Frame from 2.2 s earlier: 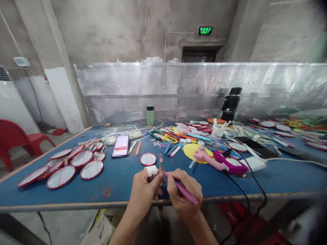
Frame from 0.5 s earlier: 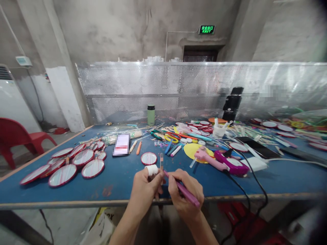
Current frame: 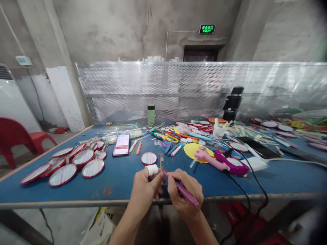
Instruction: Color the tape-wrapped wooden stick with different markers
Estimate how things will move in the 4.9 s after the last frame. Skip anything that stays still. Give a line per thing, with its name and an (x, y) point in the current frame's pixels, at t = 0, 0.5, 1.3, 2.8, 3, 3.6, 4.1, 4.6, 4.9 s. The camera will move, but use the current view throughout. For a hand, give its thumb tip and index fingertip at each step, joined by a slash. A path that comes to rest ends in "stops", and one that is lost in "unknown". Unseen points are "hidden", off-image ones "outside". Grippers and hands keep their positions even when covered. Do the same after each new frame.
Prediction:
purple marker: (183, 189) (183, 189) (183, 189) (190, 190) (188, 187) (182, 185) stops
left hand: (165, 171)/(163, 181) (165, 171)/(163, 181) (166, 171)/(163, 181) (167, 171)/(165, 172) (166, 170)/(164, 171) (167, 171)/(164, 174) stops
right hand: (171, 176)/(168, 180) (172, 176)/(168, 179) (171, 176)/(168, 179) (178, 176)/(174, 176) (175, 174)/(172, 174) (170, 174)/(168, 176) stops

